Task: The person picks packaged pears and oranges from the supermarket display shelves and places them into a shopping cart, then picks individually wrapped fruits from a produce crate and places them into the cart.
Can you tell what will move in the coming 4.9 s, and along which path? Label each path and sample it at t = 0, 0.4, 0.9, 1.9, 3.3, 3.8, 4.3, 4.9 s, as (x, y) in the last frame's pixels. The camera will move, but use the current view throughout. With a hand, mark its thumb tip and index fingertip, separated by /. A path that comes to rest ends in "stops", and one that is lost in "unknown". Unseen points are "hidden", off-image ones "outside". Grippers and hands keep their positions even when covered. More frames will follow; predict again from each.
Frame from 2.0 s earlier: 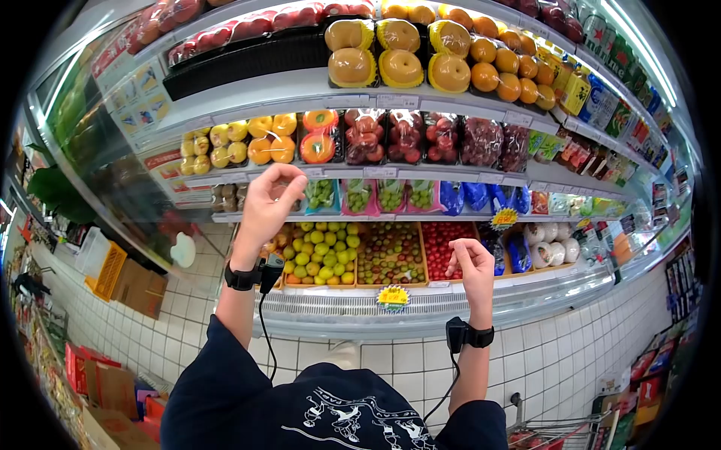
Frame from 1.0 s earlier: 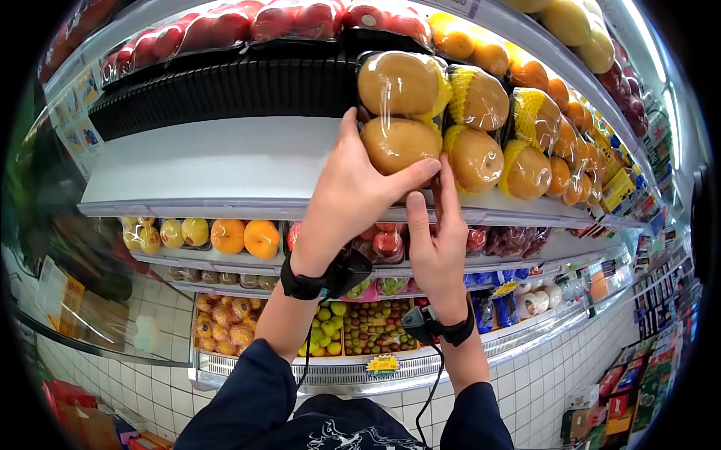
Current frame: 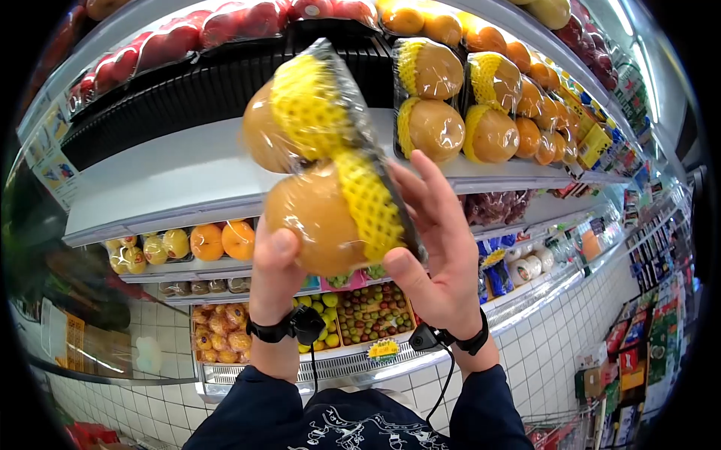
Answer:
wrapped two-pear pack with yellow netting: (324, 163) (428, 219) (539, 375) hidden outside outside outside outside
left hand: (287, 229)/(322, 166) (413, 269)/(422, 219) (511, 438)/(534, 362) unknown
right hand: (380, 254)/(421, 156) (435, 282)/(473, 220) (511, 442)/(568, 370) unknown

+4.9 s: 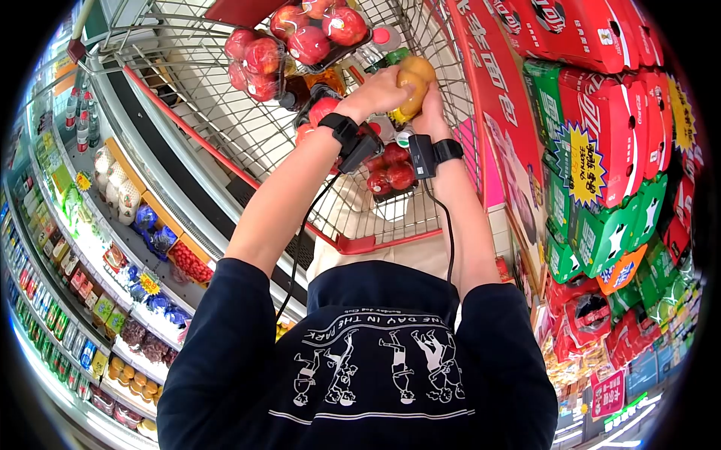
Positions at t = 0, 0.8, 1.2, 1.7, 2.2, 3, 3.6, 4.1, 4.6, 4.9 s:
left hand: (413, 86)/(398, 67) (402, 87)/(393, 78) (316, 207)/(327, 175) (232, 421)/(236, 415) (266, 423)/(277, 421) (246, 408)/(254, 406) (209, 420)/(209, 418) (193, 415)/(196, 418) (187, 412)/(191, 415) (188, 414)/(190, 416)
right hand: (434, 79)/(410, 74) (432, 82)/(410, 83) (450, 81)/(408, 82) (191, 449)/outside (222, 421)/(232, 421) (195, 392)/(199, 389) (182, 404)/(182, 401) (186, 414)/(179, 408) stops

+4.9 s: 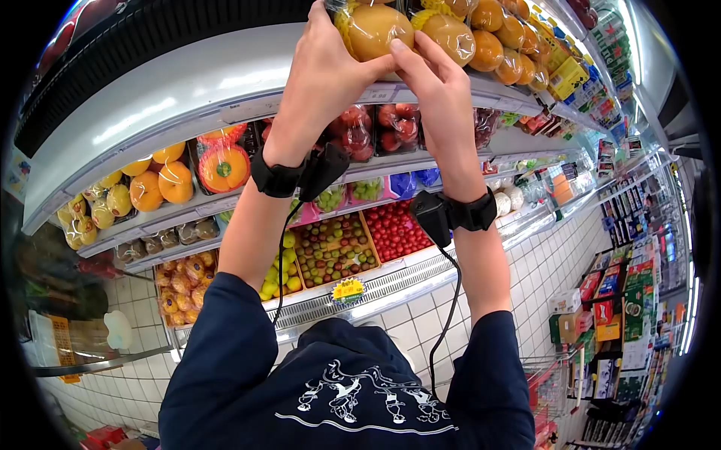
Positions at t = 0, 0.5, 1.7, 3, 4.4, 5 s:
wrapped two-pear pack with yellow netting: (375, 22) (356, 30) (573, 419) outside (503, 430) (505, 431)
left hand: (411, 46)/outside (397, 74)/outside outside/(572, 411) outside/(506, 444) (512, 428)/(504, 428) (515, 428)/(508, 430)
right hand: (401, 45)/(402, 36) (413, 71)/(428, 27) (548, 445)/(573, 415) outside/(503, 449) (508, 429)/(494, 430) (511, 429)/(498, 430)

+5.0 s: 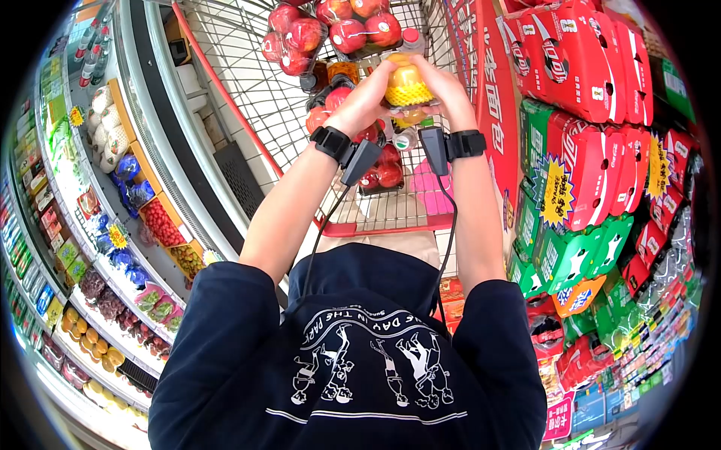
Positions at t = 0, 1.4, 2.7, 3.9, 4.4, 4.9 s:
wrapped two-pear pack with yellow netting: (407, 81) (383, 70) hidden hidden hidden hidden
left hand: (395, 61)/(410, 69) (375, 80)/(372, 86) (200, 369)/(199, 361) (158, 349)/(158, 344) (131, 372)/(131, 370) (117, 367)/(121, 367)
right hand: (412, 56)/(415, 78) (419, 61)/(421, 79) (152, 318)/(150, 308) (108, 299)/(112, 296) (116, 347)/(114, 344) (122, 363)/(110, 359)

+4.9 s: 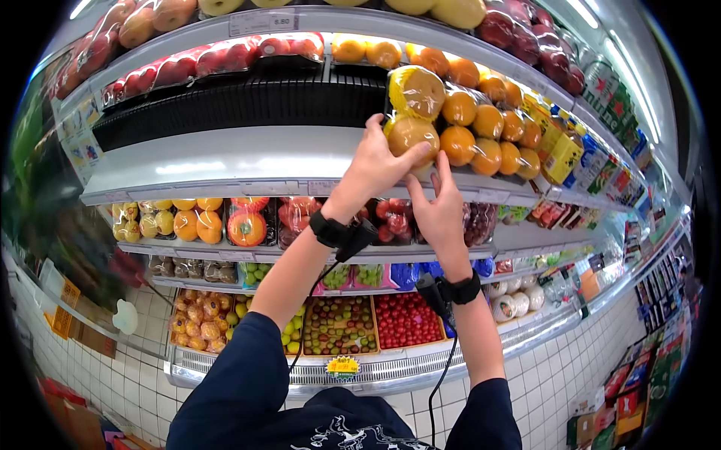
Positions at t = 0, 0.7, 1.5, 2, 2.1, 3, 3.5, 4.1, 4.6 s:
wrapped tray of four oranges: (472, 132) (472, 132) (474, 132) (476, 132) (479, 136) (511, 170) (512, 217) (524, 342) outside
left hand: (426, 146)/(379, 117) (432, 145)/(383, 117) (494, 100)/(461, 88) (500, 95)/(466, 84) (500, 102)/(473, 85) (527, 208)/(533, 142) (524, 190)/(496, 151) (546, 307)/(540, 281) outside
right hand: (413, 178)/(444, 152) (436, 180)/(446, 162) (485, 181)/(499, 180) (477, 180)/(491, 172) (481, 182)/(494, 172) (508, 192)/(542, 168) (521, 278)/(527, 232) (542, 353)/(531, 339) outside

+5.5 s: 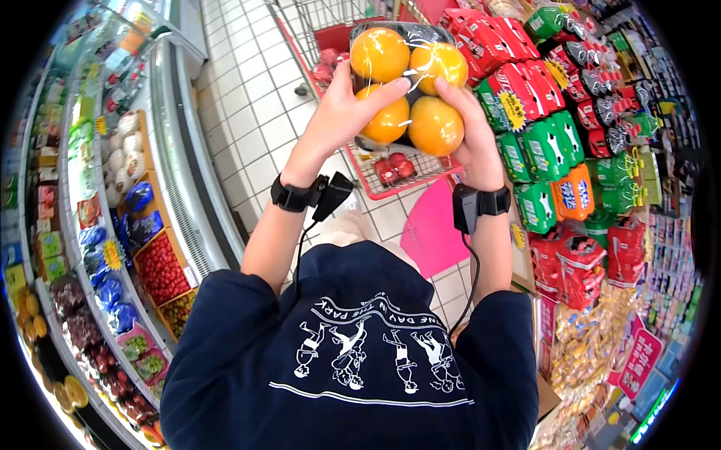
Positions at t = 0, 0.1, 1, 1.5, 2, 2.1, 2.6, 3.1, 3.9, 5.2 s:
wrapped tray of four oranges: (408, 90) (424, 69) (431, 153) (428, 157) (428, 156) (428, 155) (427, 148) (430, 154) (428, 152) (420, 156)
left hand: (404, 84)/(380, 65) (418, 59)/(401, 47) (417, 143)/(423, 152) (415, 147)/(420, 160) (414, 144)/(420, 160) (413, 144)/(419, 161) (410, 145)/(415, 163) (390, 165)/(388, 179) (387, 167)/(384, 176) (382, 166)/(379, 174)
right hand: (439, 79)/(424, 71) (455, 59)/(443, 54) (435, 137)/(435, 142) (430, 141)/(433, 151) (432, 139)/(438, 151) (432, 139)/(438, 151) (424, 133)/(431, 139) (429, 140)/(436, 144) (426, 138)/(431, 142) (417, 143)/(428, 149)

